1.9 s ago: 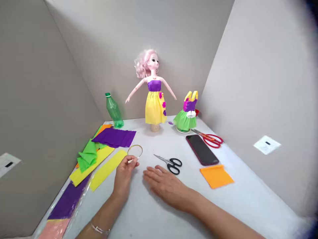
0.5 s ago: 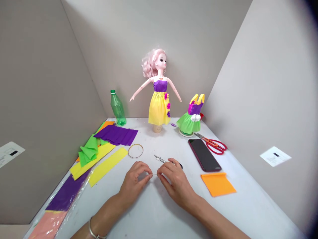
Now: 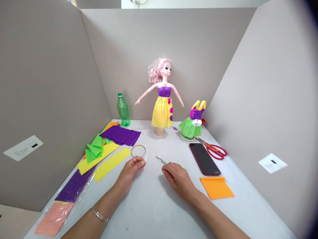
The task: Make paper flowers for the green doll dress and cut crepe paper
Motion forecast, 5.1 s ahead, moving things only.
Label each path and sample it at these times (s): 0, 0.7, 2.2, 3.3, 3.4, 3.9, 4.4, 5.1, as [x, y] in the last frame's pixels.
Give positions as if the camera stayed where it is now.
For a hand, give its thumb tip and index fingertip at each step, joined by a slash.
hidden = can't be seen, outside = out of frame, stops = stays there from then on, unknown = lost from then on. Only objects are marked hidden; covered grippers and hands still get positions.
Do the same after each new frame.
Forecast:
thin roll of double-sided tape: [139, 151] [139, 151] [163, 173] [161, 166] [162, 165] [166, 162] [163, 164] [159, 164]
small white tape backing strip: [145, 159] [126, 147] hidden hidden hidden hidden hidden hidden
left hand: [145, 161]/[144, 163] [125, 149]/[124, 148] [155, 163]/[155, 166] [159, 174]/[157, 177] [158, 173]/[157, 176] [151, 168]/[151, 171] [153, 171]/[154, 174] [150, 161]/[150, 164]
right hand: [165, 170]/[163, 173] [162, 172]/[161, 176] [165, 159]/[164, 165] [156, 164]/[153, 167] [158, 162]/[155, 166] [158, 165]/[158, 170] [159, 165]/[159, 165] [160, 166]/[159, 166]

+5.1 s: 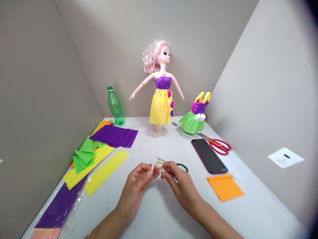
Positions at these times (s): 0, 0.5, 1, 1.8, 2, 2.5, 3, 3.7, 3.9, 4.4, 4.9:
thin roll of double-sided tape: [162, 169] [160, 171] [160, 174] [161, 178] [162, 178] [162, 179] [164, 180] [166, 181] [164, 184] stops
left hand: [153, 169]/[154, 172] [151, 168]/[151, 170] [152, 171]/[151, 173] [157, 173]/[155, 176] [157, 174]/[156, 177] [158, 174]/[157, 178] [155, 172]/[157, 181] [160, 175]/[159, 179] [158, 174]/[157, 178] [157, 174]/[157, 177] [159, 175]/[161, 178]
right hand: [164, 172]/[163, 172] [162, 174]/[160, 176] [162, 173]/[158, 175] [161, 175]/[160, 180] [161, 175]/[161, 180] [161, 175]/[162, 180] [162, 174]/[163, 180] [163, 175]/[164, 181] [162, 175]/[162, 180] [161, 175]/[161, 179] [162, 175]/[159, 175]

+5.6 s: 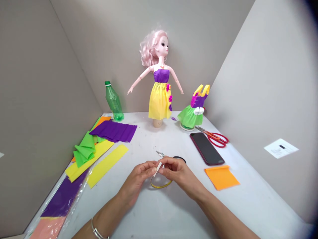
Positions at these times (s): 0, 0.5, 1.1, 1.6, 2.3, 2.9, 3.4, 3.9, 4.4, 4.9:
small black-handled scissors: [171, 158] [171, 158] [171, 158] [171, 158] [171, 158] [171, 158] [170, 159] [168, 158] [159, 169] [156, 170]
thin roll of double-sided tape: [161, 179] [162, 176] [162, 174] [161, 177] [164, 171] [161, 170] [152, 165] [147, 156] [146, 152] [146, 151]
left hand: [159, 168]/[161, 171] [153, 169]/[154, 167] [152, 168]/[155, 169] [152, 169]/[154, 170] [157, 170]/[157, 172] [155, 166]/[153, 171] [148, 157]/[148, 159] [142, 153]/[140, 153] stops
right hand: [159, 169]/[156, 170] [159, 166]/[160, 167] [157, 167]/[159, 168] [158, 167]/[159, 171] [160, 168]/[159, 171] [160, 166]/[159, 167] [178, 165]/[172, 162] [171, 163]/[166, 155] [161, 170]/[150, 168] [159, 170]/[148, 171]

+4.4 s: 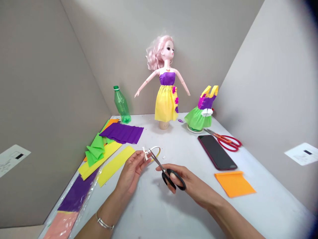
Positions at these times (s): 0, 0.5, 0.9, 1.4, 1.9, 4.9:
small black-handled scissors: [165, 172] [163, 173] [161, 171] [160, 172] [168, 163] [181, 160]
short piece of white double-sided tape: hidden hidden hidden hidden [145, 154] [163, 168]
left hand: [145, 153]/[145, 153] [146, 154]/[147, 154] [149, 156]/[149, 156] [148, 156]/[149, 157] [144, 154]/[144, 154] [163, 171]/[161, 175]
right hand: [168, 172]/[157, 170] [165, 172]/[155, 173] [161, 171]/[154, 173] [160, 173]/[153, 173] [168, 163]/[160, 165] [184, 205]/[188, 212]

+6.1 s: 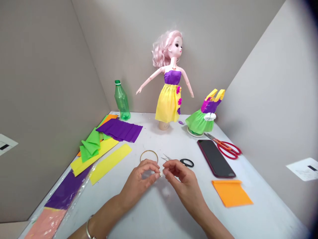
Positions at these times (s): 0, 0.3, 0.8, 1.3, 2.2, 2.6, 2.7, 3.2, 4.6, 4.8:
left hand: [160, 173]/[160, 175] [159, 173]/[157, 177] [157, 173]/[157, 174] [155, 172]/[159, 173] [155, 171]/[159, 173] [155, 171]/[159, 173] [155, 171]/[159, 173] [156, 172]/[157, 175] [153, 163]/[159, 173] [157, 170]/[158, 174]
right hand: [164, 169]/[163, 169] [161, 173]/[162, 177] [162, 173]/[162, 178] [161, 173]/[161, 177] [161, 172]/[160, 178] [161, 172]/[159, 178] [162, 172]/[159, 178] [161, 173]/[160, 178] [163, 171]/[162, 175] [163, 171]/[161, 174]

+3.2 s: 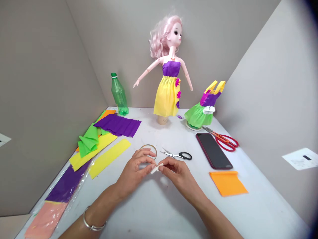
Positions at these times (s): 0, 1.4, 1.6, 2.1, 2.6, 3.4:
left hand: [155, 165]/[156, 168] [152, 156]/[158, 166] [156, 163]/[156, 167] stops

